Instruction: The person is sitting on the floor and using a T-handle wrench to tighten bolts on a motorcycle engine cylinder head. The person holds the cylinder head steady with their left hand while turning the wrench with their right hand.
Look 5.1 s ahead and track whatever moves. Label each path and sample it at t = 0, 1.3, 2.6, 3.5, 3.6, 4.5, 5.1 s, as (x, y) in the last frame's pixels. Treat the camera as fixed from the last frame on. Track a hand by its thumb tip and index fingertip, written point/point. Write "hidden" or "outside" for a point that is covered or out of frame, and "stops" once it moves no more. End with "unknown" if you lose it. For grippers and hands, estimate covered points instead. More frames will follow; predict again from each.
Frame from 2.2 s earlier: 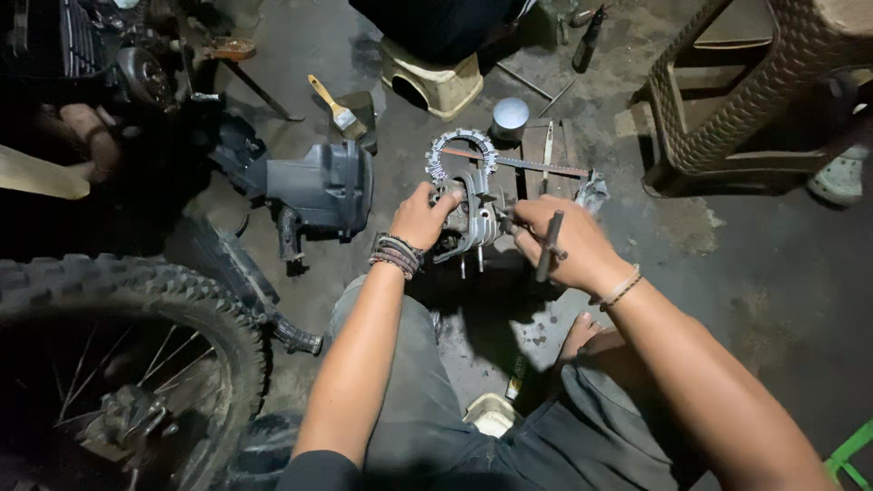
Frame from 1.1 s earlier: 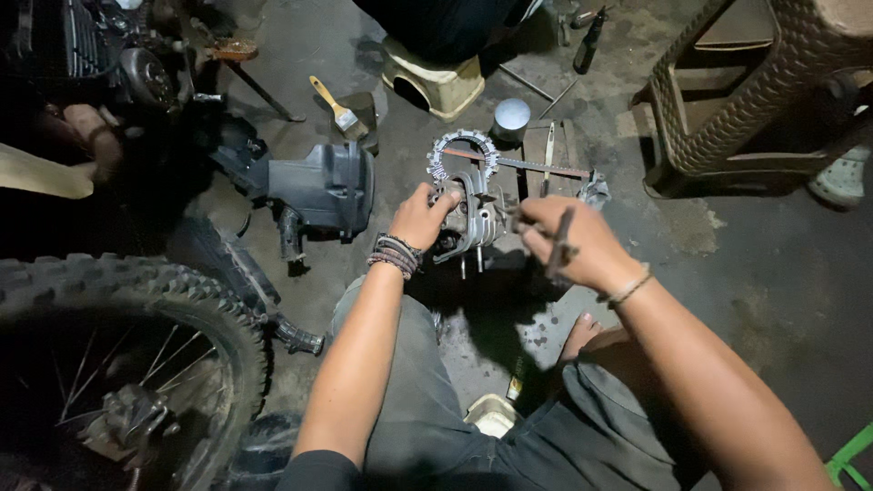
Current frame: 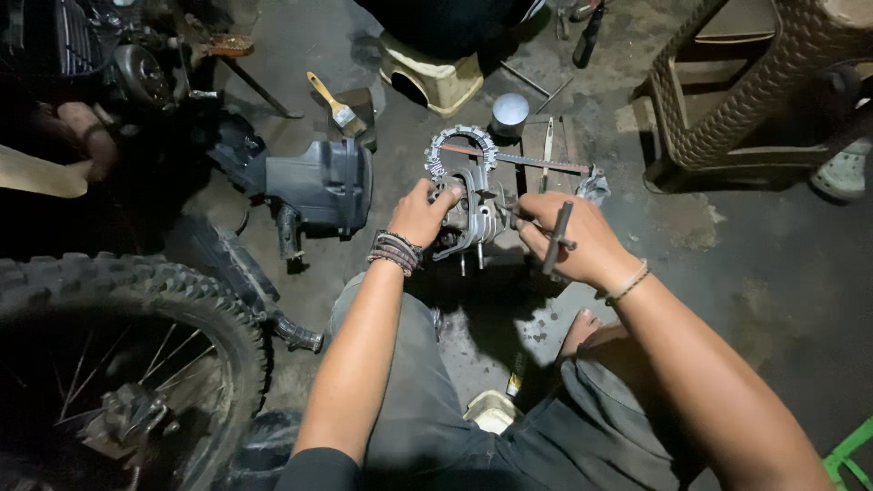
dark metal T-handle wrench: (551, 236) (556, 233) (554, 235) (545, 243) (546, 238) (537, 247) (540, 246)
right hand: (524, 222)/(530, 232) (527, 219)/(531, 229) (527, 223)/(535, 234) (522, 228)/(527, 235) (522, 221)/(525, 233) (514, 239)/(518, 234) (516, 239)/(526, 236)

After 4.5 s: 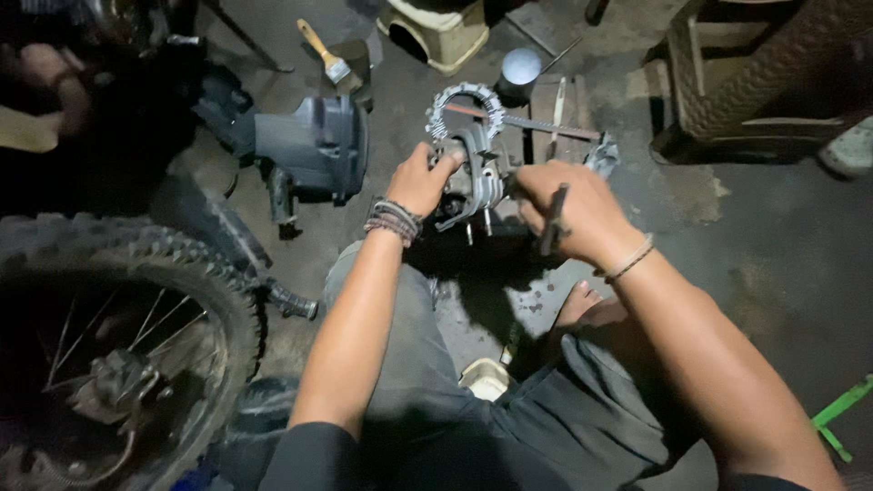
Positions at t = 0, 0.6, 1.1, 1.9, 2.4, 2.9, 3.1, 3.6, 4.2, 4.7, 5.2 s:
finned metal cylinder head: (469, 179) (466, 178) (463, 178) (466, 178) (466, 179) (469, 190) (471, 193) (487, 201) stops
dark metal T-handle wrench: (548, 217) (550, 216) (542, 222) (565, 206) (561, 212) (544, 223) (559, 251) (600, 250) (611, 238) stops
left hand: (458, 153)/(437, 158) (452, 158)/(436, 164) (450, 157)/(436, 167) (453, 157)/(437, 166) (455, 159)/(438, 167) (459, 174)/(448, 167) (460, 178)/(450, 167) (482, 195)/(464, 171) (472, 197)/(455, 178) (467, 196)/(457, 174) (467, 189)/(456, 169)
right hand: (524, 207)/(529, 203) (526, 207)/(537, 205) (515, 208)/(525, 210) (532, 195)/(545, 201) (531, 196)/(541, 202) (523, 210)/(525, 195) (532, 235)/(538, 225) (569, 233)/(581, 233) (585, 220)/(598, 227) (561, 222)/(567, 228) (564, 227)/(577, 238)

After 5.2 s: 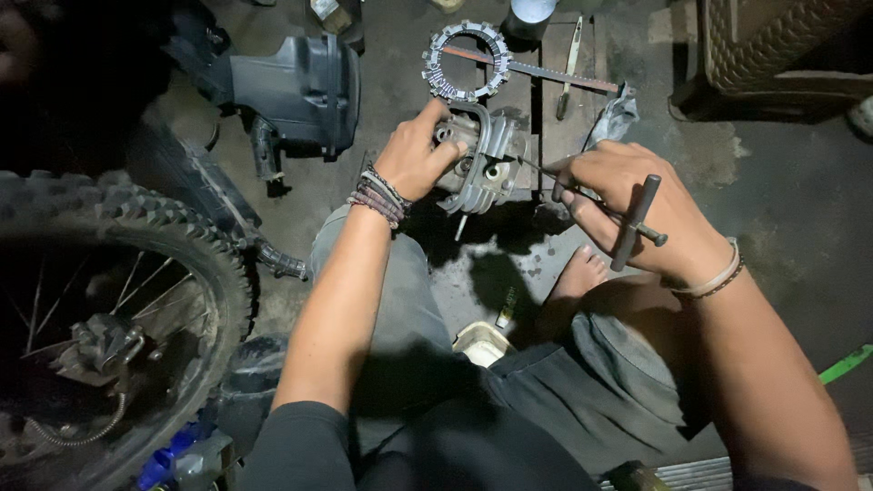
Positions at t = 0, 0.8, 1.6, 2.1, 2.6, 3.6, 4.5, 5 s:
finned metal cylinder head: (480, 160) (480, 160) (456, 136) (459, 136) (455, 135) (445, 141) (456, 137) (445, 139)
dark metal T-handle wrench: (619, 215) (617, 213) (608, 215) (581, 232) (567, 233) (555, 233) (589, 199) (598, 201)
left hand: (464, 148)/(452, 125) (460, 147)/(448, 125) (434, 113)/(430, 122) (435, 111)/(426, 127) (433, 110)/(430, 122) (429, 99)/(430, 105) (437, 103)/(430, 120) (431, 107)/(432, 110)
right hand: (572, 197)/(586, 209) (571, 200)/(575, 210) (552, 201)/(565, 216) (538, 215)/(545, 208) (527, 218)/(530, 209) (515, 219)/(523, 213) (534, 174)/(537, 184) (535, 174)/(531, 180)

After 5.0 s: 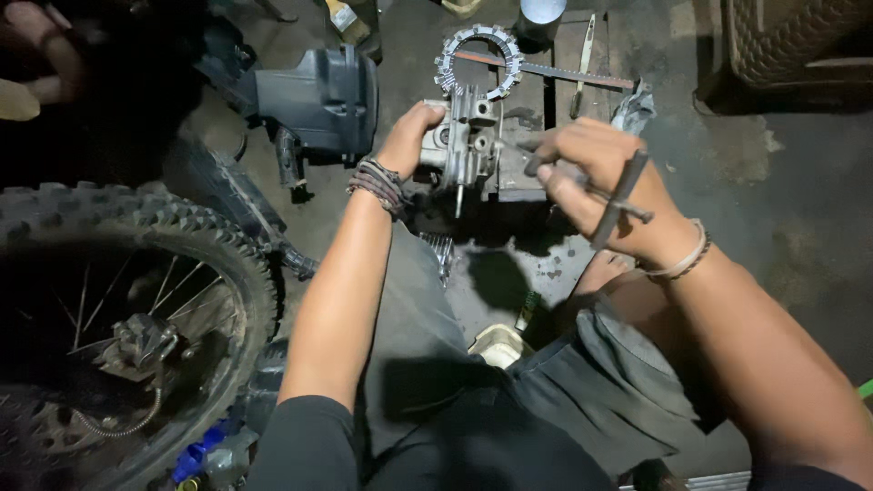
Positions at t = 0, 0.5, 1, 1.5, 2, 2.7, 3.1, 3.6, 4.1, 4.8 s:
finned metal cylinder head: (461, 140) (450, 140) (460, 145) (471, 146) (476, 146) (477, 143) (481, 143) stops
dark metal T-handle wrench: (610, 196) (622, 184) (551, 188) (557, 192) (561, 185) (582, 183) (572, 189) (582, 173) (611, 168) (609, 165)
left hand: (446, 110)/(449, 112) (425, 96)/(431, 102) (445, 111)/(455, 112) (449, 118)/(457, 124) (453, 117)/(457, 124) (456, 115)/(455, 125) (456, 114)/(455, 124) (464, 117)/(460, 125) (473, 116)/(468, 122) (471, 117)/(468, 121)
right hand: (545, 170)/(542, 177) (567, 152)/(563, 164) (512, 165)/(511, 174) (510, 174)/(508, 182) (515, 170)/(504, 181) (522, 160)/(518, 167) (523, 173)/(517, 177) (538, 154)/(535, 155) (558, 154)/(558, 152) (562, 150)/(551, 154)

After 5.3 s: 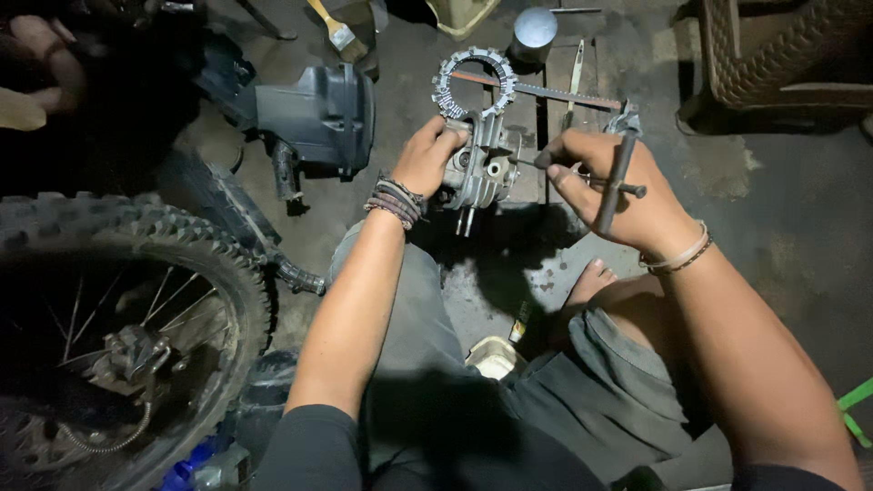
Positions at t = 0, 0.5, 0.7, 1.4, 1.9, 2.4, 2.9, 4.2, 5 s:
dark metal T-handle wrench: (602, 181) (594, 184) (597, 182) (614, 162) (619, 166) (612, 163) (599, 168) (606, 163) (621, 160)

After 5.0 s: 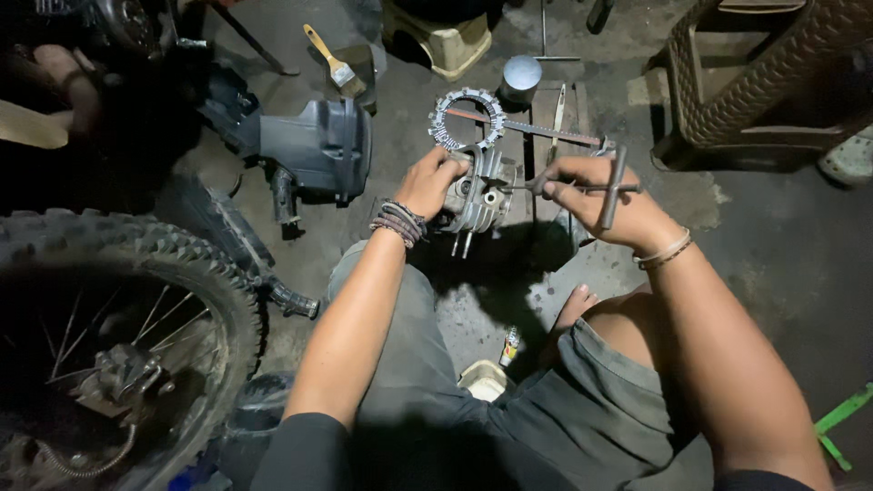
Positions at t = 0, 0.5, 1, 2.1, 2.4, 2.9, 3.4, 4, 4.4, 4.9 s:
dark metal T-handle wrench: (600, 187) (606, 181) (581, 213) (578, 226) (582, 222) (581, 219) (581, 216) (579, 221) stops
right hand: (546, 184)/(543, 191) (550, 177)/(545, 186) (548, 203)/(549, 208) (547, 216)/(550, 220) (544, 207)/(553, 217) (540, 207)/(548, 213) stops

